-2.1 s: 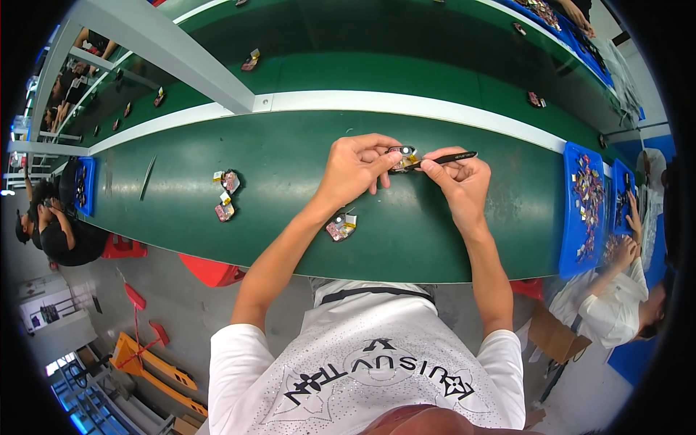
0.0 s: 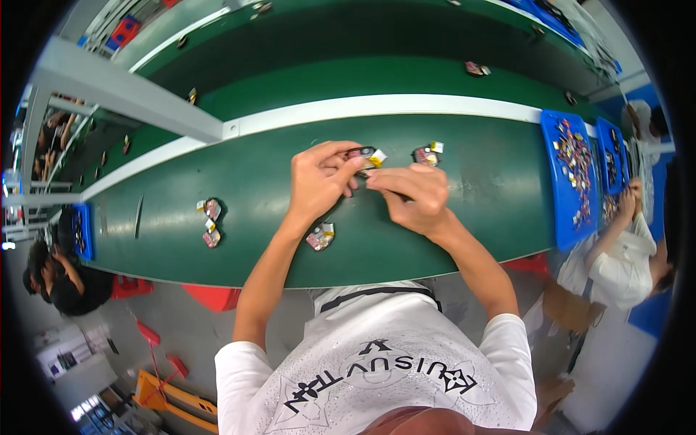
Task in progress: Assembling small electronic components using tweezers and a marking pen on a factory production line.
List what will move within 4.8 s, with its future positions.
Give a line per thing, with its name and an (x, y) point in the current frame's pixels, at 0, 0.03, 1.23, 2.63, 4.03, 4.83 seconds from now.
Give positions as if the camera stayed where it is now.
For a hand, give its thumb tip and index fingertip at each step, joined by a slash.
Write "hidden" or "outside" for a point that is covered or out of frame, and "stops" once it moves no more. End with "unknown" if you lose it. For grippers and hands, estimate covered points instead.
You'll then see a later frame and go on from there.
black tweezers: (389, 185) (389, 186) (480, 146) (409, 150) (416, 150) (415, 160)
small black electronic module with battery: (367, 160) (368, 161) (229, 92) stops
small black electronic module with battery: (426, 156) (426, 156) (416, 152) (366, 156) (373, 158) (370, 153)
left hand: (362, 161)/(362, 150) (359, 162)/(360, 151) (403, 147)/(389, 142) (362, 151)/(360, 149) (365, 149)/(367, 149) (362, 146)/(363, 143)
right hand: (380, 182)/(374, 183) (378, 183)/(373, 184) (465, 144)/(468, 138) (391, 156)/(394, 152) (397, 157)/(398, 150) (394, 161)/(397, 157)

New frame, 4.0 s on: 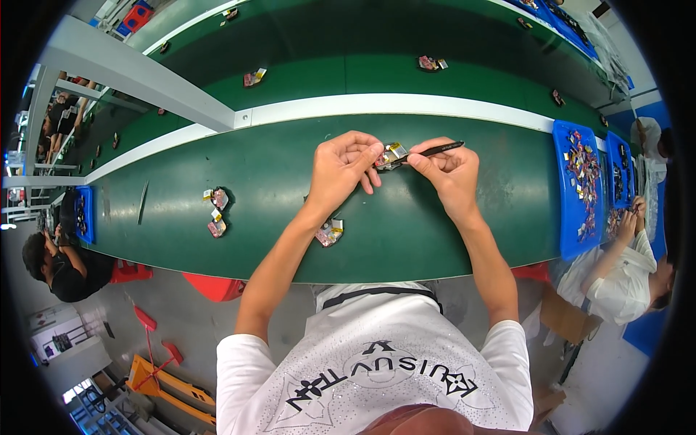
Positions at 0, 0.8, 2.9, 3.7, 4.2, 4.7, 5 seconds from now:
black tweezers: (431, 151) (429, 161) (419, 168) (413, 180) (417, 176) stops
small black electronic module with battery: (390, 157) (387, 151) (383, 153) (388, 157) (412, 167) (417, 173) (430, 172)
right hand: (411, 157)/(413, 150) (408, 161)/(411, 157) (400, 169)/(402, 161) (397, 174)/(398, 175) (401, 171)/(404, 171) stops

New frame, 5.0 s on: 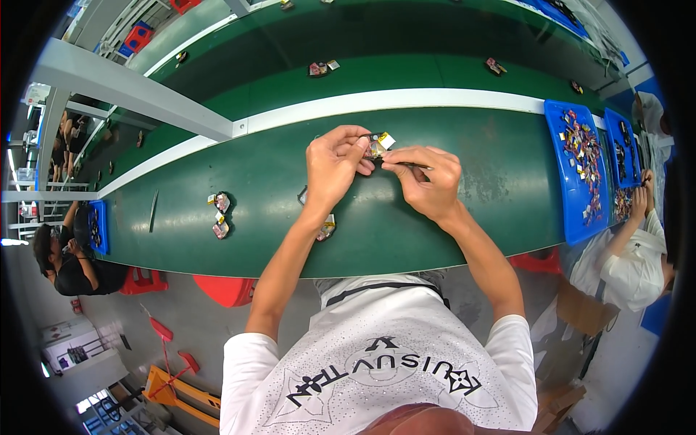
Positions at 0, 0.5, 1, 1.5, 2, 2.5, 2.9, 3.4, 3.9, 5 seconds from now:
black tweezers: (407, 164) (408, 157) (411, 151) (413, 152) (416, 143) (414, 143) (417, 141) (419, 147) (416, 151) (411, 162)
small black electronic module with battery: (377, 147) (354, 122) (258, 68) (206, 93) stops
small black electronic module with battery: (321, 69) (321, 69) (321, 69) (296, 75) (363, 146) (363, 146) stops
left hand: (364, 140)/(367, 135) (341, 118)/(344, 115) (260, 64)/(253, 66) (296, 76)/(292, 78) (361, 143)/(357, 140) (366, 146)/(362, 140) (370, 151)/(368, 142) (366, 142)/(370, 137) stops
right hand: (390, 161)/(392, 160) (393, 154)/(396, 152) (396, 152)/(401, 146) (395, 155)/(399, 148) (397, 147)/(401, 141) (396, 148)/(399, 144) (400, 147)/(401, 142) (397, 152)/(400, 146) (396, 156)/(398, 153) (392, 163)/(394, 159)

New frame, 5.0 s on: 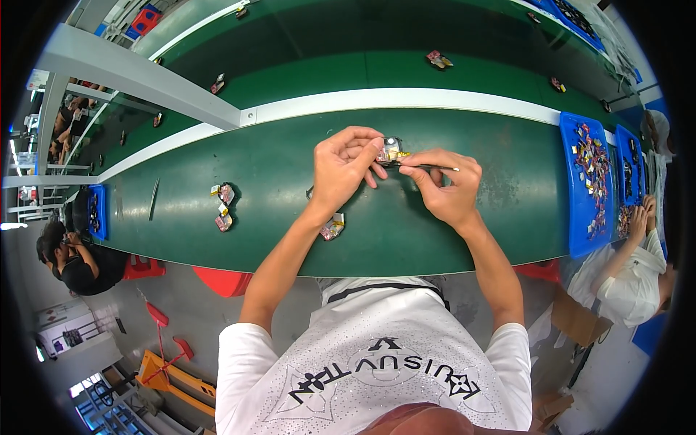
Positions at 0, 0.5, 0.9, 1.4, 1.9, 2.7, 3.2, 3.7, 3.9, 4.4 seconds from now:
black tweezers: (426, 165) (421, 172) (430, 155) (428, 151) (431, 150) (433, 147) (438, 142) (438, 142) (440, 143) (438, 154)
small black electronic module with battery: (390, 151) (396, 152) (390, 127) (345, 30) (292, 62) stops
small black electronic module with battery: (438, 60) (438, 60) (438, 60) (438, 60) (424, 65) (400, 155) (405, 150) (407, 151) (408, 152) (409, 157)
left hand: (380, 142)/(382, 138) (390, 148)/(386, 139) (373, 118)/(369, 114) (340, 31)/(330, 28) (394, 57)/(391, 59) (388, 134)/(387, 136) (391, 136)/(389, 131) unknown
right hand: (407, 165)/(409, 161) (406, 167)/(406, 169) (412, 156)/(416, 151) (411, 152)/(418, 147) (413, 152)/(419, 144) (416, 149)/(419, 144) (422, 144)/(423, 138) (423, 145)/(422, 140) (422, 146)/(422, 140) (416, 155)/(419, 151)

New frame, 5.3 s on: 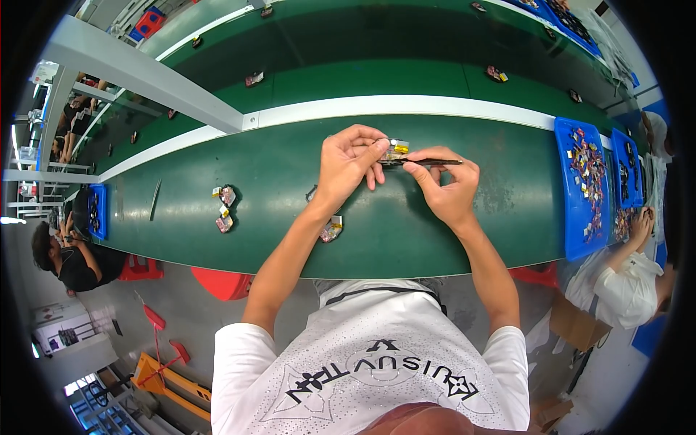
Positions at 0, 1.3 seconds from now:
black tweezers: (428, 162) (417, 178)
right hand: (408, 163)/(414, 157) (404, 169)/(403, 170)

